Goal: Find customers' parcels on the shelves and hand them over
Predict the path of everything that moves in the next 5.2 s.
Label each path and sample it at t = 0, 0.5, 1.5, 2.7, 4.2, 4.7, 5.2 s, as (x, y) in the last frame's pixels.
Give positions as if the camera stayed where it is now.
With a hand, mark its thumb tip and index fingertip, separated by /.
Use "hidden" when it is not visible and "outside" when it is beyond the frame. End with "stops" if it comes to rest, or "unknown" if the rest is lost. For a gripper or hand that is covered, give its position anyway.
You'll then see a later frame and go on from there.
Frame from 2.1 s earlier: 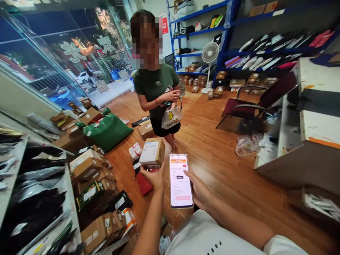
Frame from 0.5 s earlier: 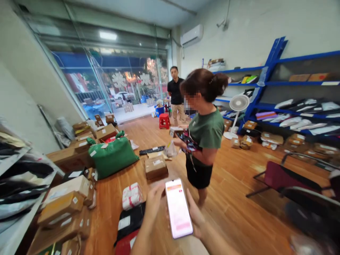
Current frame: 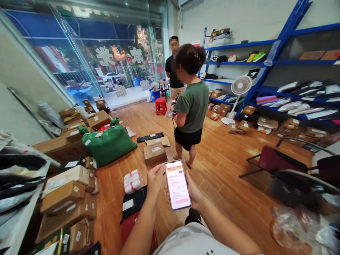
smartphone: (178, 185) (191, 152) (203, 137) (200, 139) (202, 140) (195, 174) outside
left hand: (166, 165)/(168, 164) (181, 141)/(179, 142) (209, 144)/(197, 137) (202, 148)/(190, 140) (205, 148)/(191, 141) unknown
right hand: (186, 170)/(169, 181) (194, 142)/(183, 150) (208, 131)/(201, 133) (203, 130)/(198, 134) (203, 134)/(198, 135) unknown

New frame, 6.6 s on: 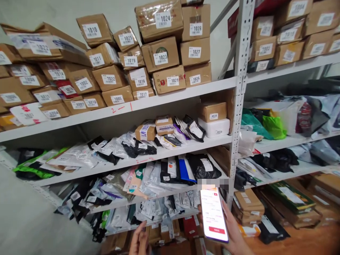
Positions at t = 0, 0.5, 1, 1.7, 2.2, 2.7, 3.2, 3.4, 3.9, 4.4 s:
smartphone: (214, 214) (199, 167) (201, 138) (209, 141) (213, 151) (210, 151) (198, 135) (200, 133) (196, 135) (195, 135)
left hand: (145, 221)/(145, 216) (177, 143)/(178, 138) (192, 122)/(194, 122) (195, 113)/(193, 114) (195, 117)/(195, 116) (194, 115)/(191, 116) (183, 131)/(184, 132) (183, 129)/(186, 129) (186, 127)/(183, 127) (182, 126)/(185, 124)
right hand: (217, 201)/(205, 203) (203, 164)/(195, 161) (200, 137)/(200, 134) (207, 141)/(206, 135) (212, 150)/(210, 145) (208, 152)/(206, 147) (196, 134)/(195, 131) (198, 132)/(197, 129) (194, 135)/(192, 132) (193, 134)/(193, 130)

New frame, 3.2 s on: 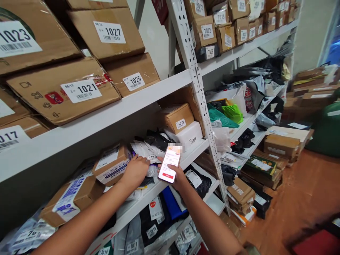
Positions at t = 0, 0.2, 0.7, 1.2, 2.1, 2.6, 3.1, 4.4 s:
smartphone: (170, 164) (172, 160) (168, 165) (166, 165) (167, 162) (168, 160) (168, 159) (176, 147)
left hand: (146, 165)/(149, 164) (146, 163)/(151, 159) (149, 157)/(146, 158) (142, 159)/(147, 151) (143, 161)/(145, 165) unknown
right hand: (167, 165)/(164, 157) (169, 161)/(167, 154) (165, 167)/(161, 161) (163, 168)/(161, 158) (164, 165)/(163, 157) (166, 160)/(164, 154) (167, 158)/(164, 153) (170, 159)/(174, 143)

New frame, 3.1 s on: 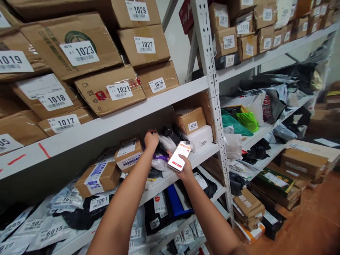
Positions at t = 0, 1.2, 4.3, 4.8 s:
smartphone: (180, 157) (187, 147) hidden (173, 141)
black plastic mailer with large white shipping label: hidden (155, 215) outside (142, 246)
right hand: (178, 155)/(176, 150) (181, 156)/(185, 143) unknown

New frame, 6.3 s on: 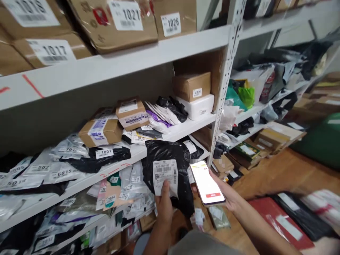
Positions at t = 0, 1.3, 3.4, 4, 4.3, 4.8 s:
smartphone: (207, 183) (232, 190) (228, 193) (223, 201) (227, 203) (231, 212)
black plastic mailer with large white shipping label: (168, 174) (192, 176) hidden (207, 208) (210, 213) (217, 233)
left hand: (164, 180)/(163, 176) (186, 181)/(190, 181) unknown
right hand: (207, 171)/(196, 176) (242, 217)/(230, 176) (235, 195)/(228, 178) (230, 184)/(220, 188) (237, 186)/(223, 185) (239, 193)/(224, 195)

